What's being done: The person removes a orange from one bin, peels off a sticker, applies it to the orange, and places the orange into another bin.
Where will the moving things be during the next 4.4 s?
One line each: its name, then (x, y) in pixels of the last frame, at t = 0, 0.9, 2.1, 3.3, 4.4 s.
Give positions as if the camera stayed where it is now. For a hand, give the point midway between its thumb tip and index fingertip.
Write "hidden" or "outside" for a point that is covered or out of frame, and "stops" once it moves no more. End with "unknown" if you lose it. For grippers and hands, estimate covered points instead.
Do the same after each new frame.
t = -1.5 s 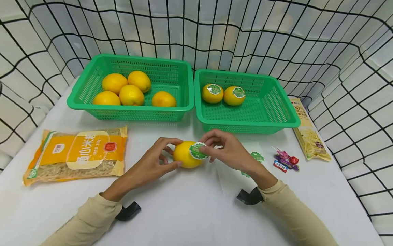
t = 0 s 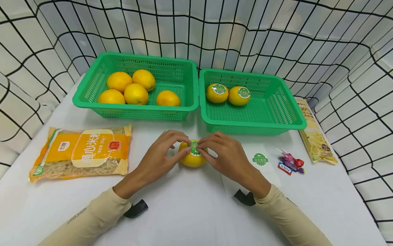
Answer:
orange: (193, 154) (192, 155) (193, 155) (227, 103) (218, 110)
round green sticker: (195, 148) (196, 151) (195, 152) (232, 96) (220, 104)
left hand: (183, 148) (185, 149) (179, 148) (201, 124) (199, 125)
right hand: (191, 150) (194, 153) (186, 153) (218, 101) (208, 107)

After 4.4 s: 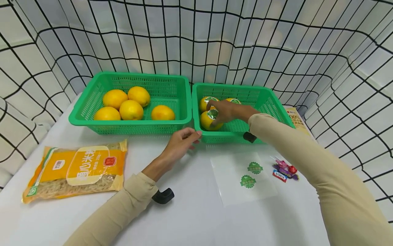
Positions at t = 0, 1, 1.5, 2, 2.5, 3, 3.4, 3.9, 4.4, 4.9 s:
orange: (163, 114) (163, 114) (163, 114) (163, 114) (163, 114) (161, 102) (166, 126) (182, 167) (177, 168) (177, 168)
left hand: (193, 135) (193, 135) (174, 121) (155, 98) (163, 113) (160, 98) (163, 122) (180, 164) (173, 167) (171, 167)
right hand: (202, 118) (203, 115) (199, 128) (199, 136) (199, 136) (200, 135) (206, 135) (208, 135) (233, 153) (237, 180)

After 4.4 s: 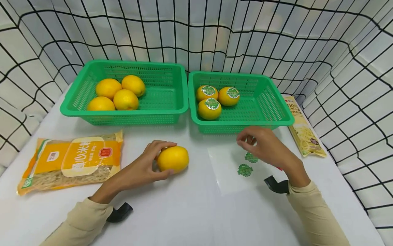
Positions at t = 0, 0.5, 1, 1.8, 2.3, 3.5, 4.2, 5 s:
round green sticker: (245, 170) (243, 169) (244, 170) (177, 157) (174, 155) (176, 150) stops
left hand: (169, 158) (168, 158) (166, 157) (162, 156) (163, 156) (164, 154) (162, 154) (159, 153)
right hand: (230, 144) (234, 170) (235, 171) (174, 152) (170, 150) (170, 155) (177, 150) (164, 157)

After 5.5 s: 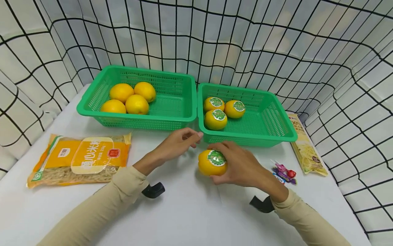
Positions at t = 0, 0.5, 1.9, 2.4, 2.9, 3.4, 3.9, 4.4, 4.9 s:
orange: (212, 163) (250, 116) (236, 121) stops
orange: (137, 105) (137, 105) (137, 105) (137, 105) (137, 105) (137, 105) (141, 106) (143, 100) (163, 143)
round green sticker: (216, 158) (255, 110) (239, 114) stops
left hand: (194, 137) (198, 133) (197, 134) (191, 136) (157, 107) (139, 91) (143, 106) (145, 96) (163, 141)
right hand: (202, 162) (238, 114) (227, 118) (228, 112) (193, 128) (187, 124) stops

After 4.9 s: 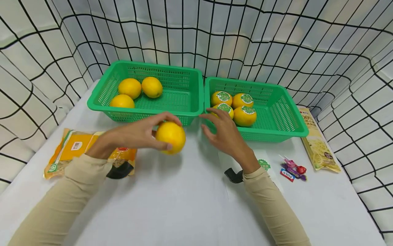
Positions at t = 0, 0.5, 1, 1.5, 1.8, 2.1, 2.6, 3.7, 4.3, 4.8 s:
orange: (170, 138) (186, 158) (186, 158) (193, 160) stops
round green sticker: (263, 165) (263, 165) (263, 165) (262, 163) (262, 163) (262, 163) (264, 158) (195, 161) (196, 156) (194, 153)
left hand: (169, 136) (183, 154) (181, 156) (186, 157) (185, 157) (184, 157) (184, 157) (183, 157) (183, 157) (183, 153)
right hand: (194, 122) (195, 122) (235, 138) (252, 163) (251, 162) (251, 162) (254, 158) (188, 158) (189, 156) (190, 155)

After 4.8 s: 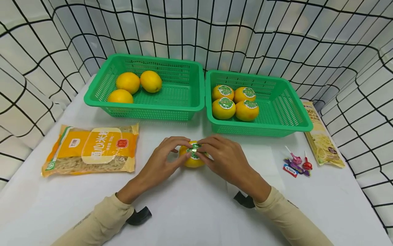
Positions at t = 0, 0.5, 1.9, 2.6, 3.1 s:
orange: (194, 154) (194, 154) (194, 155) (232, 134) (244, 113)
round green sticker: (195, 150) (196, 152) (196, 151) (242, 132) (247, 106)
left hand: (184, 151) (183, 149) (182, 149) (201, 129) (206, 124)
right hand: (191, 152) (196, 154) (190, 147) (222, 133) (232, 111)

